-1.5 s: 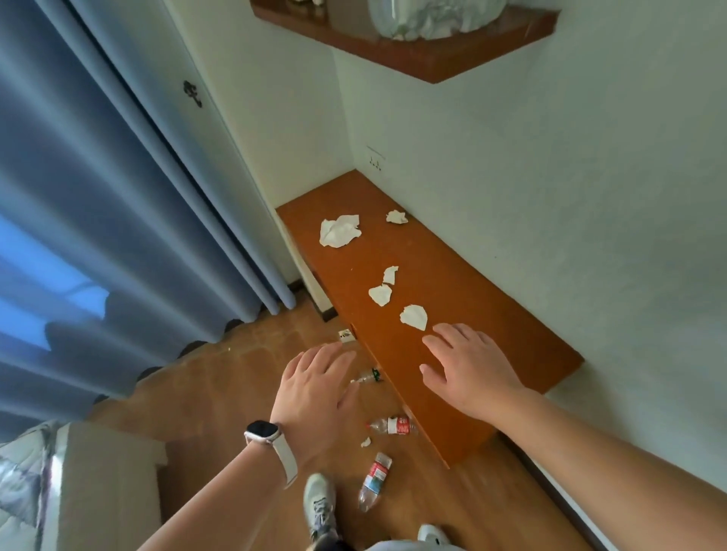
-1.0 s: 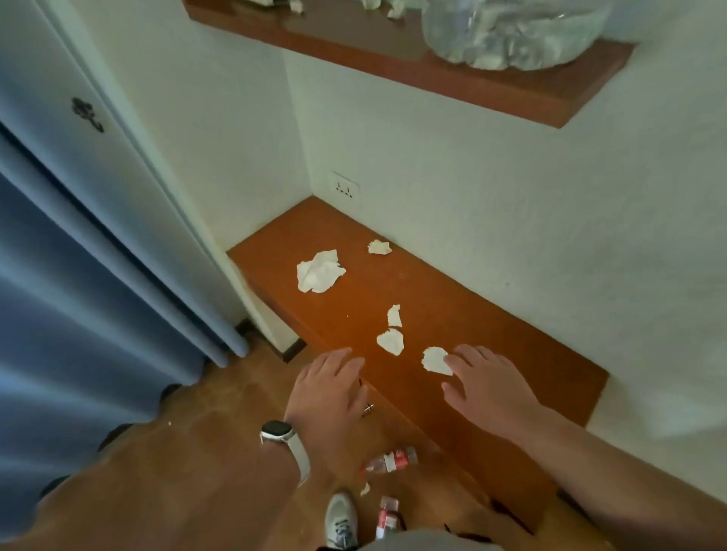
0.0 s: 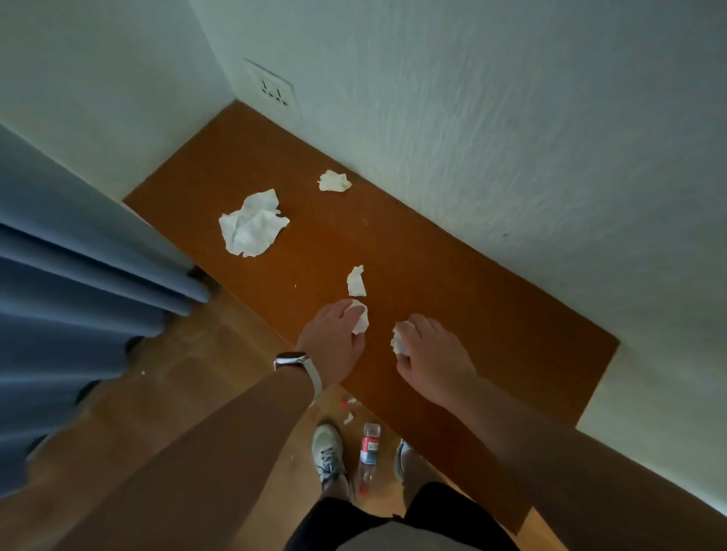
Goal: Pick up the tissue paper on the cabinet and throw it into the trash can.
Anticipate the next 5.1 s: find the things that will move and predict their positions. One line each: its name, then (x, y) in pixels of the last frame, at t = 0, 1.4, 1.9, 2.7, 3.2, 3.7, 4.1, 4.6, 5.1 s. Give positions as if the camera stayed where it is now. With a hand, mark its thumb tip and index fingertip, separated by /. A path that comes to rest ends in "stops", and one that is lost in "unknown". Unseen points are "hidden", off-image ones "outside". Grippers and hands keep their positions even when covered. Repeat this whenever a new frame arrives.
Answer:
white tissue piece: (399, 341) (425, 373) (455, 499) outside hidden hidden hidden hidden hidden
white tissue piece: (359, 317) (369, 360) (400, 448) outside hidden hidden hidden hidden hidden
left hand: (360, 330)/(362, 306) (367, 351)/(373, 354) (403, 442)/(411, 437) outside unknown
right hand: (395, 353)/(395, 322) (428, 377)/(426, 375) (466, 498)/(465, 511) outside unknown

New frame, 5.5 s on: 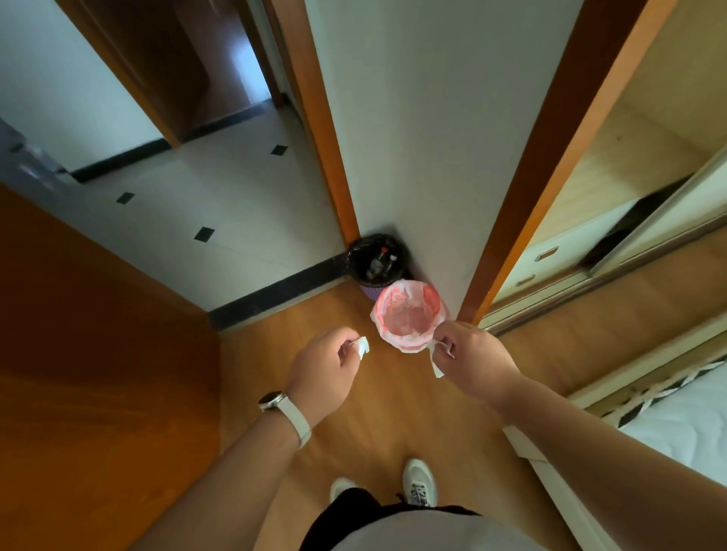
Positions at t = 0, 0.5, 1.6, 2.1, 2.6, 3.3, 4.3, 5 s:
white tissue piece: (435, 357) (424, 307) (419, 305) hidden hidden hidden hidden hidden
white tissue piece: (361, 347) (359, 279) (390, 298) (394, 286) (394, 286) hidden hidden hidden
left hand: (357, 344)/(360, 336) (357, 280)/(360, 276) (386, 299)/(389, 299) (389, 312)/(390, 307) (373, 286)/(376, 277) (372, 247)/(383, 233) outside unknown
right hand: (438, 348)/(435, 344) (426, 299)/(422, 294) (418, 304)/(416, 303) (417, 315)/(420, 313) (397, 286)/(403, 280) (395, 253)/(412, 243) outside unknown

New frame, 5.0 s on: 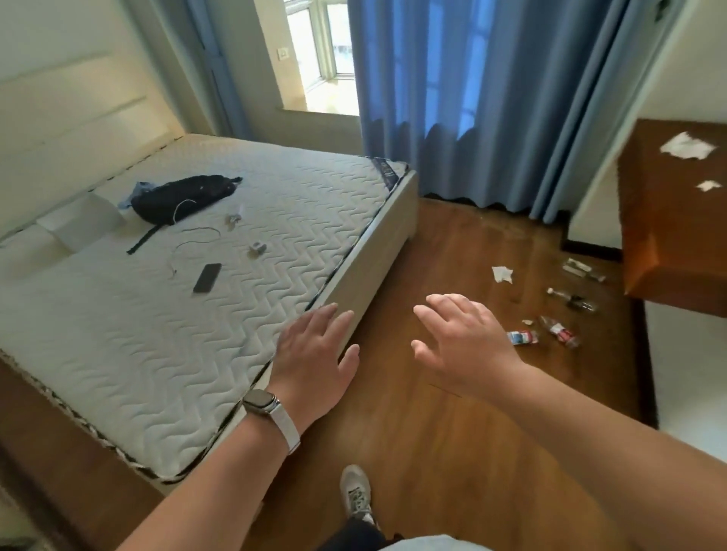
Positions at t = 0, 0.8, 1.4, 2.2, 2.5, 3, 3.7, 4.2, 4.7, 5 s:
narrow white tissue scrap: (708, 185) (708, 185) (708, 185) (708, 185) (708, 185) (708, 185) (708, 185) (709, 184) (711, 174) (713, 168)
left hand: (354, 347)/(347, 312) (401, 221)/(407, 202) (465, 175)/(470, 165) (550, 127)/(556, 117) (553, 109)/(561, 102) (565, 88)/(577, 83) (640, 103)/(646, 105) (680, 129)/(692, 127) (682, 148)/(699, 145) (681, 142)/(685, 147)
right hand: (419, 345)/(426, 321) (441, 226)/(457, 214) (500, 182)/(512, 181) (591, 129)/(601, 130) (594, 112)/(607, 115) (598, 101)/(615, 104) (676, 129)/(691, 136) (713, 170)/outside (709, 175)/(709, 178) (700, 164)/(697, 167)

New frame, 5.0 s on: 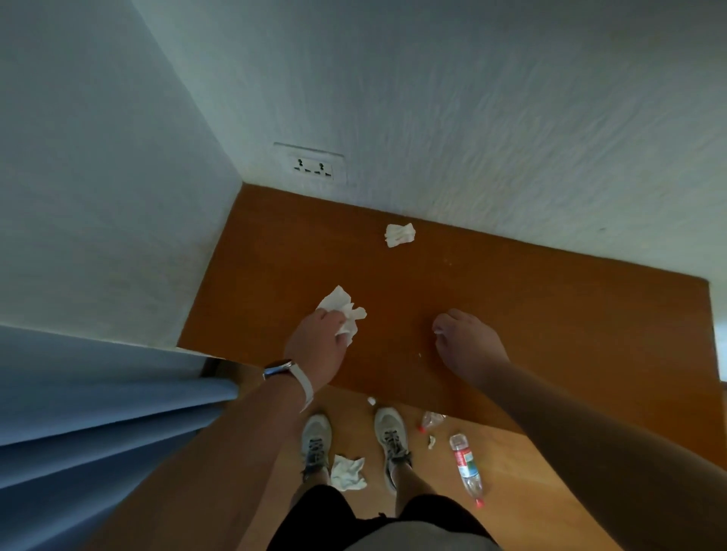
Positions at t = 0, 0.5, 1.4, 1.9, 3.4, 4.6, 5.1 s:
large crumpled white tissue: (342, 312) (322, 309) (318, 280) (326, 268) outside outside outside
narrow white tissue scrap: (428, 305) (402, 293) (401, 277) (401, 268) outside outside outside
small crumpled white tissue: (399, 234) (399, 234) (391, 230) (400, 242) outside hidden hidden
left hand: (344, 327)/(345, 317) (314, 314)/(320, 309) (307, 285)/(312, 277) (313, 271)/(321, 263) outside outside outside
right hand: (441, 332)/(435, 331) (399, 292)/(392, 288) (398, 237)/(394, 224) (401, 248)/(400, 236) outside unknown

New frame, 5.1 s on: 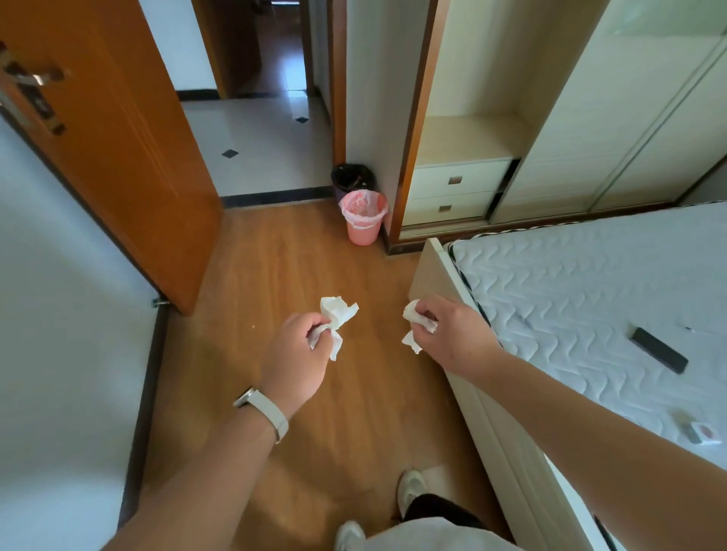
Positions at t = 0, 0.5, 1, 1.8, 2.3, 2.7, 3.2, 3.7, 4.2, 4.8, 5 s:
large crumpled white tissue: (334, 322) (356, 214) (361, 147) (325, 96) (341, 87) (350, 86) (350, 126) (356, 190) (364, 188) (364, 188) hidden
narrow white tissue scrap: (411, 341) (405, 235) (403, 170) (359, 118) (368, 118) (372, 110) (367, 139) (366, 199) hidden hidden hidden
small crumpled white tissue: (418, 316) (410, 221) (407, 160) (365, 111) (372, 114) (377, 107) (372, 136) (370, 196) (364, 188) hidden hidden
left hand: (323, 329)/(330, 325) (344, 224)/(349, 223) (352, 156)/(356, 156) (321, 104)/(324, 102) (337, 95)/(339, 94) (347, 93)/(348, 93) (346, 132)/(348, 133) (353, 192)/(356, 193) (353, 181)/(355, 182) (347, 116)/(353, 113) (350, 97)/(356, 97)
right hand: (420, 324)/(419, 321) (412, 223)/(412, 220) (405, 161)/(405, 158) (362, 112)/(363, 109) (370, 112)/(372, 112) (376, 106)/(375, 106) (370, 135)/(371, 136) (369, 196)/(370, 196) (367, 188)/(371, 191) (359, 118)/(367, 119) (360, 100)/(370, 102)

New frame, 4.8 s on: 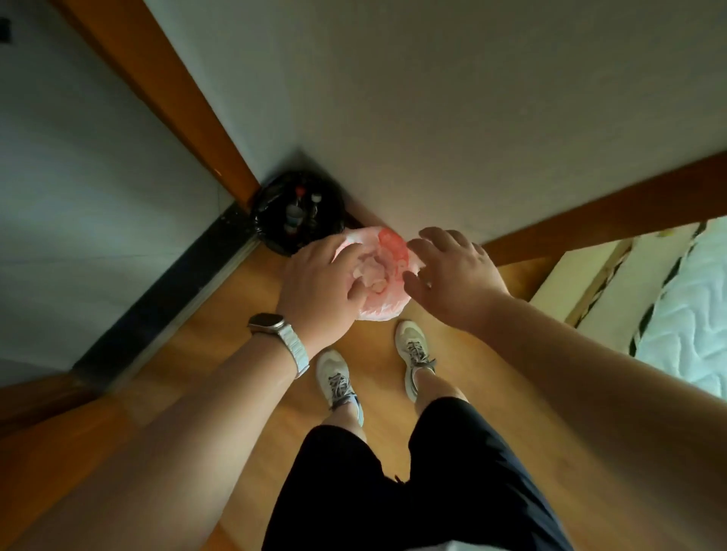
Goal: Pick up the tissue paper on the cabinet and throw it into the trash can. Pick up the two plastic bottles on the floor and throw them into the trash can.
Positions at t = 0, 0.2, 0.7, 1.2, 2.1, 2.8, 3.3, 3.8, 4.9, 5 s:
left hand: (358, 280)/(359, 251) (385, 284)/(387, 249) (627, 334)/(637, 266) outside outside outside outside outside outside outside
right hand: (405, 275)/(409, 242) (444, 292)/(456, 253) outside outside outside outside outside outside outside outside

